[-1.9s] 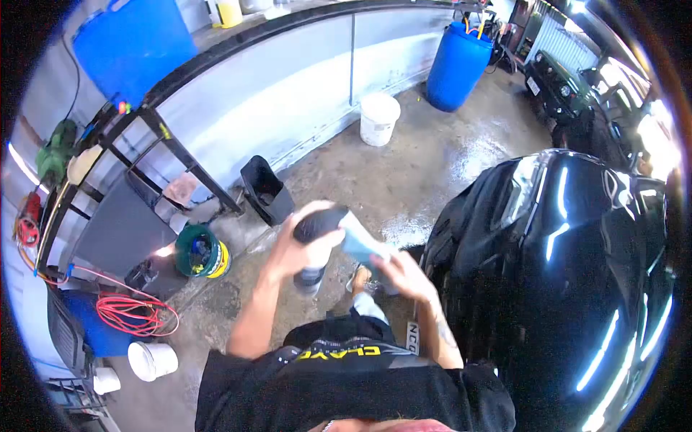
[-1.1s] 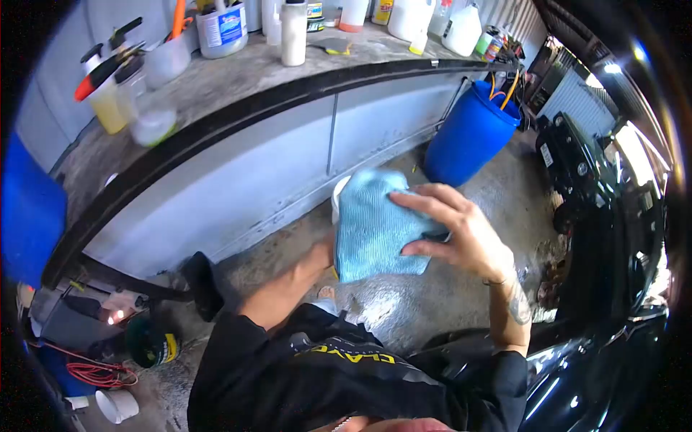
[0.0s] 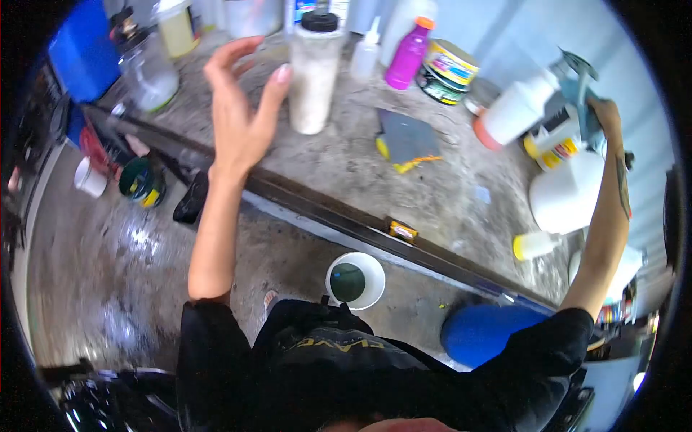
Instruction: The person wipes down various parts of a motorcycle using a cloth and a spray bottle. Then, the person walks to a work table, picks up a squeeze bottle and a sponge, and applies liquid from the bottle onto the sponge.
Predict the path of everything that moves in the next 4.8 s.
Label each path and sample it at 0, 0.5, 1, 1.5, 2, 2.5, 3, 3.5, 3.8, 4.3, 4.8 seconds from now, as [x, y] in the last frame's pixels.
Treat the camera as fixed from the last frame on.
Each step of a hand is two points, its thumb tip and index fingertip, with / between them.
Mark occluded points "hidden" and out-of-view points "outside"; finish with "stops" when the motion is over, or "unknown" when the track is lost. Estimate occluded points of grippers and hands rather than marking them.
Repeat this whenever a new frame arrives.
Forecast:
white squeeze bottle with black cap: [314, 73] [314, 73] [246, 50] [122, 212] [267, 296] [429, 334] [470, 339] [414, 397] [358, 404] [205, 363] [139, 368]
round brown sponge: hidden hidden hidden hidden hidden hidden [605, 304] [552, 309] [496, 308] [359, 291] [70, 247]
left hand: [286, 73]/[246, 40] [321, 86]/[280, 48] [274, 68]/[239, 42] [130, 208]/[121, 194] [278, 305]/[272, 281] [431, 346]/[429, 326] [469, 354]/[467, 337] [427, 397]/[410, 395] [374, 403]/[349, 400] [224, 366]/[197, 359] [139, 357]/[136, 371]
right hand: [586, 95]/[592, 106] [577, 102]/[591, 97] [600, 103]/[614, 84] [289, 229]/[312, 178] [442, 406]/[461, 379] [539, 397]/[545, 386] [607, 310]/[608, 310] [614, 293]/[618, 294] [611, 321]/[620, 316] [378, 293]/[363, 281] [64, 222]/[59, 240]

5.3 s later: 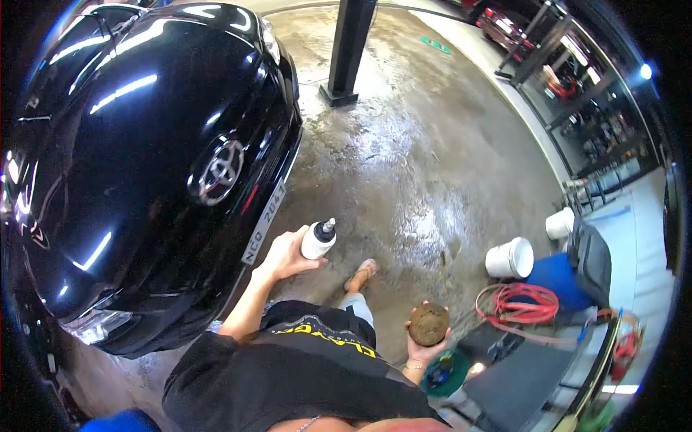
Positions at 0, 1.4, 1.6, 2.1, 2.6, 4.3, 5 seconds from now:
white squeeze bottle with black cap: [317, 241] [279, 24] [258, 23] [216, 29] [204, 38] [144, 38] [120, 42]
round brown sponge: [429, 323] [292, 20] [285, 21] [245, 12] [218, 9] [171, 22] [143, 28]
left hand: [324, 265]/[314, 232] [285, 20]/[275, 26] [264, 18]/[256, 25] [220, 26]/[213, 32] [205, 34]/[202, 41] [145, 36]/[142, 40] [122, 40]/[119, 44]
right hand: [454, 329]/[448, 306] [295, 13]/[289, 18] [286, 16]/[282, 20] [287, 32]/[288, 34] [218, 6]/[218, 8] [170, 22]/[170, 24] [142, 27]/[142, 30]

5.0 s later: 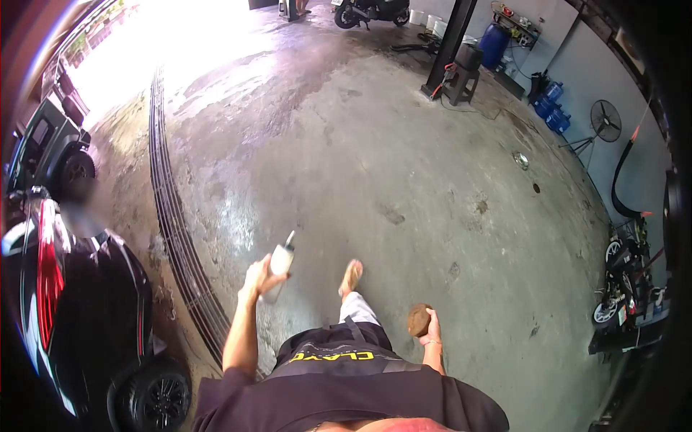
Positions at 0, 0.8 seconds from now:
white squeeze bottle with black cap: [278, 270] [319, 34]
round brown sponge: [418, 320] [341, 53]
left hand: [288, 280]/[271, 265] [310, 37]/[311, 33]
right hand: [427, 307]/[417, 307] [348, 45]/[336, 49]

